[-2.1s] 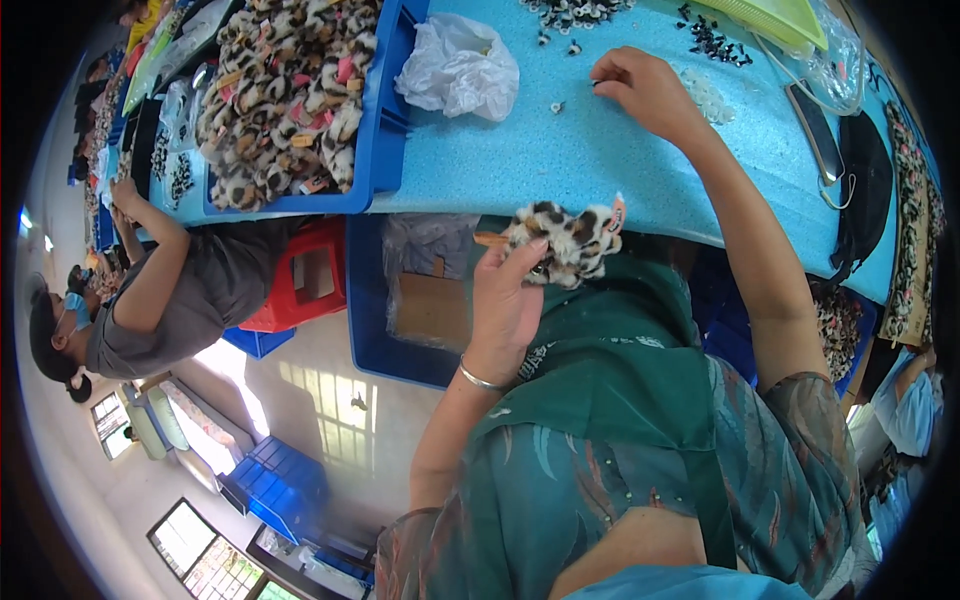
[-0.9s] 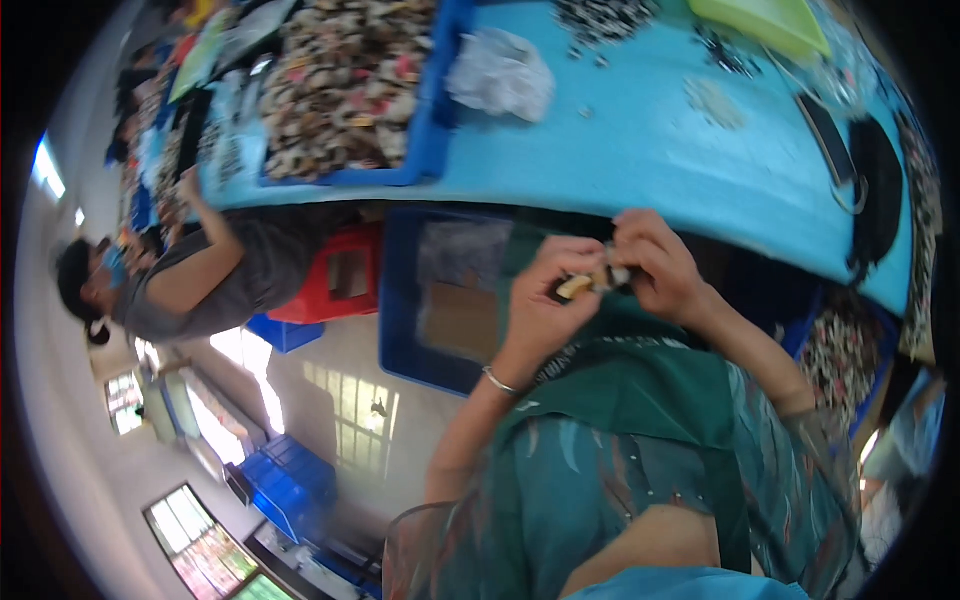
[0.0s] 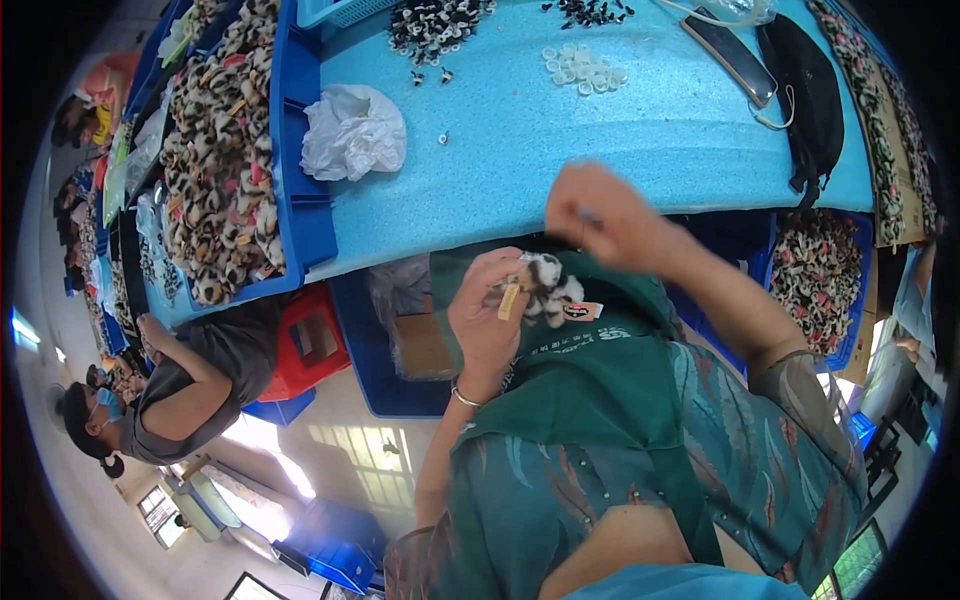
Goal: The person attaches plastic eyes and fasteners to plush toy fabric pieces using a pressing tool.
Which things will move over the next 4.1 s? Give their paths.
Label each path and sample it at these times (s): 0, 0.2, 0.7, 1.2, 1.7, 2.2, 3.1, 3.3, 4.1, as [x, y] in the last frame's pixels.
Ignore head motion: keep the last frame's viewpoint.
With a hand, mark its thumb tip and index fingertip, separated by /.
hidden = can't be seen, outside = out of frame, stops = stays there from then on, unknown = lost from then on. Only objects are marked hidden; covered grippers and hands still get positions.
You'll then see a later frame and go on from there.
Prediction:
leopard-print plush toy piece: [543, 289] [554, 295] [537, 299] [520, 312] [522, 296] [519, 288] [530, 304] [527, 301] hidden
clear plastic washer: hidden hidden [521, 249] [506, 283] hidden hidden hidden hidden hidden
left hand: [529, 284]/[522, 262] [544, 293]/[547, 272] [534, 301]/[538, 287] [517, 305]/[514, 294] [519, 305]/[498, 284] [517, 295]/[495, 278] [482, 291]/[495, 274] [473, 280]/[486, 270] [424, 331]/[418, 319]
right hand: [559, 232]/[554, 224] [603, 90]/[588, 80] [534, 246]/[528, 239] [520, 285]/[509, 275] [527, 291]/[511, 270] [522, 280]/[518, 268] [508, 273]/[509, 270] [519, 272]/[525, 271] [442, 290]/[427, 281]

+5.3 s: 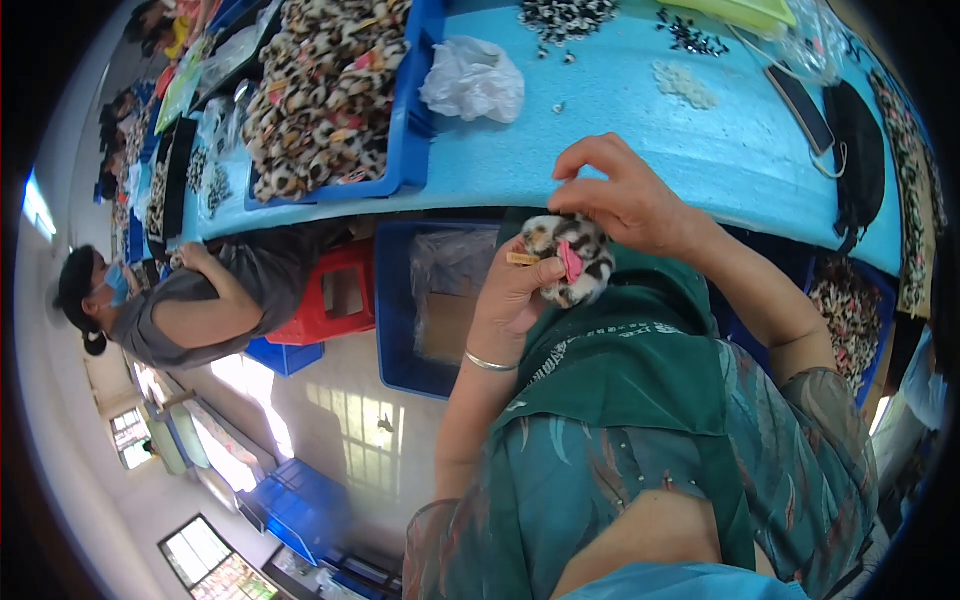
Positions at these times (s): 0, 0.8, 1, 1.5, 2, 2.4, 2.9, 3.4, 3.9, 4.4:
leopard-print plush toy piece: [569, 258] [556, 229] [552, 222] [534, 225] [538, 214] [530, 215] [538, 219] [535, 217] [539, 214] [526, 198]
left hand: [563, 263]/[565, 224] [565, 238]/[550, 221] [568, 240]/[555, 223] [543, 223]/[529, 214] [560, 225]/[539, 209] [541, 232]/[524, 223] [558, 231]/[541, 224] [544, 230]/[530, 217] [543, 220]/[529, 211] [542, 214]/[518, 180]
right hand: [583, 204]/[570, 197] [584, 240]/[588, 234] [584, 218]/[589, 214] [558, 233]/[563, 223] [564, 211]/[568, 209] [556, 231]/[559, 223] [563, 222]/[564, 213] [561, 229]/[560, 215] [546, 235]/[532, 230] [546, 216]/[553, 196]

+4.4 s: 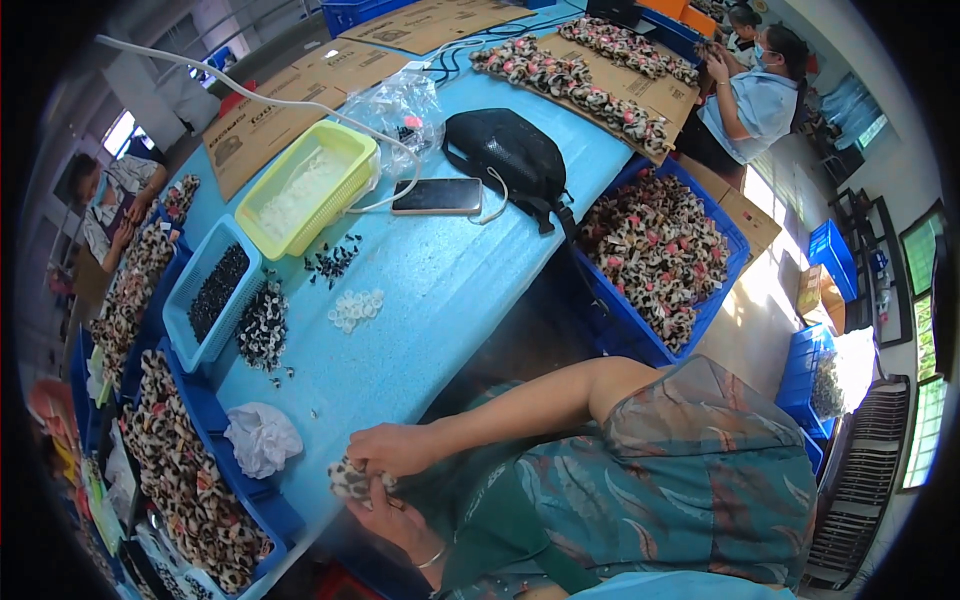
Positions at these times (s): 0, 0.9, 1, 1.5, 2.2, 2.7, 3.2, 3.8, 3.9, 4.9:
leopard-print plush toy piece: [355, 478] [365, 470] [362, 472] [373, 472] [410, 481] [394, 479] [390, 478] [422, 485] [422, 486] [441, 497]
left hand: [374, 478]/[344, 469] [375, 466]/[361, 460] [375, 468]/[362, 466] [374, 479]/[353, 466] [404, 488]/[387, 465] [367, 492]/[364, 477] [363, 485]/[363, 472] [410, 484]/[401, 481] [414, 486]/[403, 484] [454, 490]/[428, 500]
right hand: [375, 478]/[365, 464] [372, 463]/[365, 453] [374, 471]/[367, 464] [400, 467]/[372, 473] [390, 461]/[393, 453] [308, 354]/[292, 355] [349, 414]/[337, 409] [418, 474]/[403, 467] [419, 475]/[403, 468] [441, 467]/[424, 478]

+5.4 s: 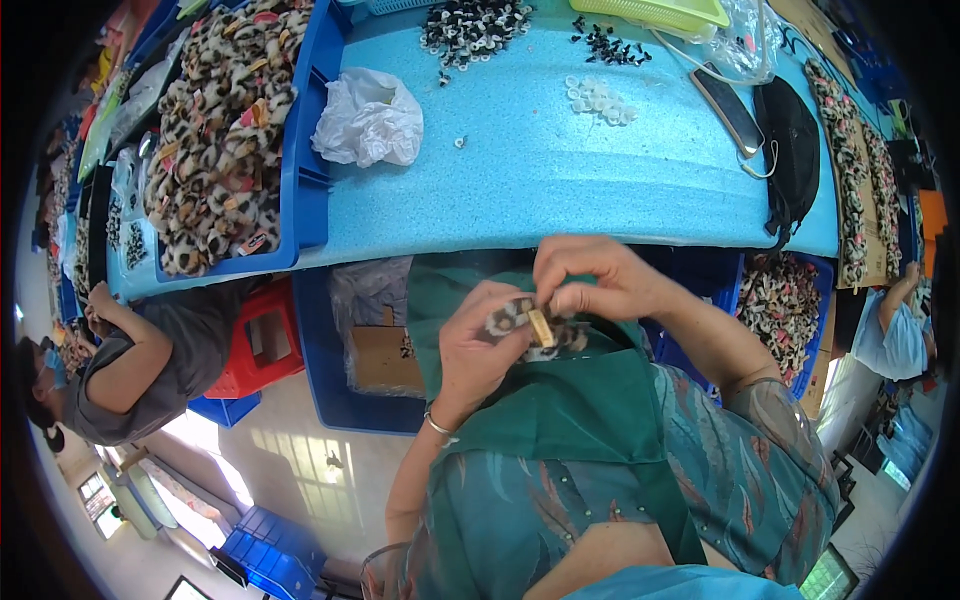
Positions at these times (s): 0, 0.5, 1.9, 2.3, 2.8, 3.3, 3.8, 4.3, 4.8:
leopard-print plush toy piece: [537, 325] [537, 321] [475, 314] [481, 301] [469, 293] [475, 303] [510, 309] [487, 295] [483, 290]
black plastic toy eye: hidden hidden hidden hidden hidden hidden [502, 292] [474, 272] [467, 265]
left hand: [532, 325]/[524, 300] [521, 327]/[531, 304] [475, 318]/[466, 307] [478, 296]/[469, 292] [458, 290]/[456, 281] [484, 299]/[477, 286] [497, 303]/[487, 272] [459, 294]/[466, 269] [445, 288]/[457, 266]
right hand: [555, 310]/[553, 302] [570, 82]/[566, 75] [483, 333]/[476, 301] [483, 299]/[474, 272] [470, 297]/[467, 266] [488, 292]/[486, 278] [504, 257]/[496, 252] [502, 151]/[499, 144] [472, 96]/[468, 86]

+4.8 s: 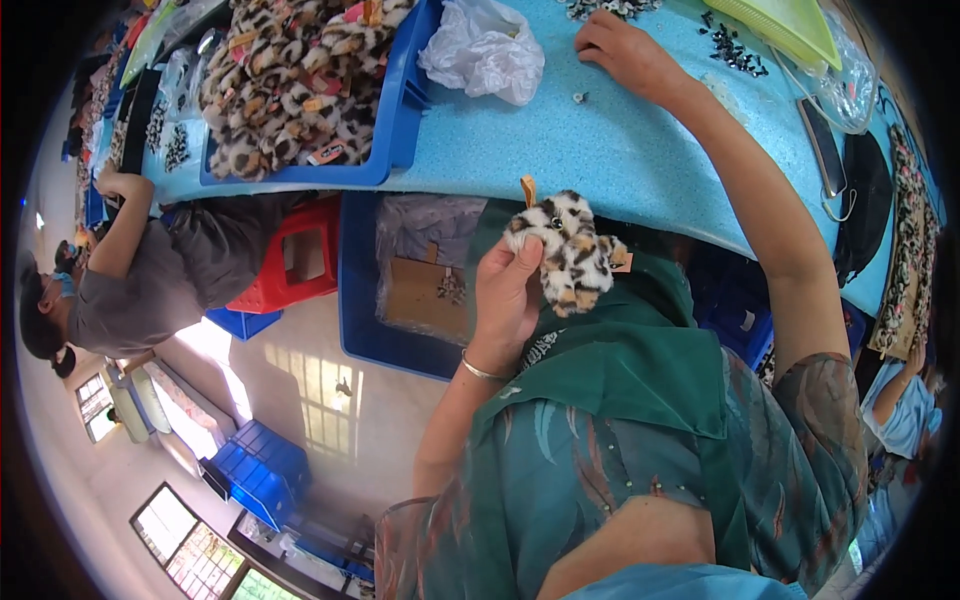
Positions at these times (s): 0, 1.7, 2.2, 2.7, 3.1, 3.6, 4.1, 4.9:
leopard-print plush toy piece: [569, 250] [601, 286] [596, 296] [608, 299] [593, 276] [586, 284] [590, 276] [577, 270]
clear plastic washer: hidden hidden hidden hidden [610, 180] [577, 262] hidden hidden
left hand: [531, 240]/[544, 220] [582, 293]/[593, 276] [594, 306]/[594, 273] [590, 306]/[602, 289] [566, 289]/[587, 279] [559, 284]/[585, 280] [567, 280]/[575, 268] [568, 260]/[563, 253]
right hand: [585, 53]/[583, 43] [617, 269]/[609, 274] [611, 296]/[614, 280] [697, 95]/[699, 88] [623, 181]/[624, 172] [586, 257]/[578, 251] [584, 292]/[582, 261] [580, 254]/[582, 240]

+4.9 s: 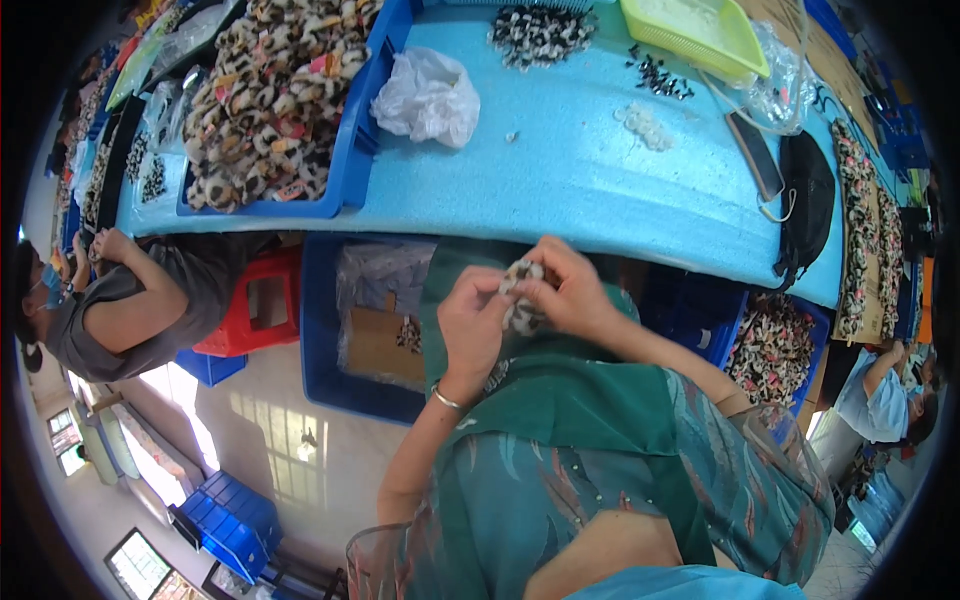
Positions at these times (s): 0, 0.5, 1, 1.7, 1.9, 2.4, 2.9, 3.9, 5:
leopard-print plush toy piece: [523, 295] [538, 306] [505, 256] [555, 288] [548, 307] [505, 304] [502, 300] [522, 241] [512, 259]
left hand: [514, 287]/[509, 280] [504, 281]/[509, 263] [487, 267]/[501, 251] [538, 282]/[547, 274] [530, 306]/[548, 291] [522, 307]/[504, 281] [513, 314]/[507, 274] [528, 246]/[519, 214] [514, 254]/[506, 226]
right hand: [525, 280]/[526, 267] [528, 266]/[525, 261] [519, 291]/[527, 269] [560, 232]/[550, 230] [535, 258]/[535, 274] [514, 247]/[511, 263] [507, 251]/[510, 252] [465, 92]/[457, 91] [634, 68]/[635, 64]

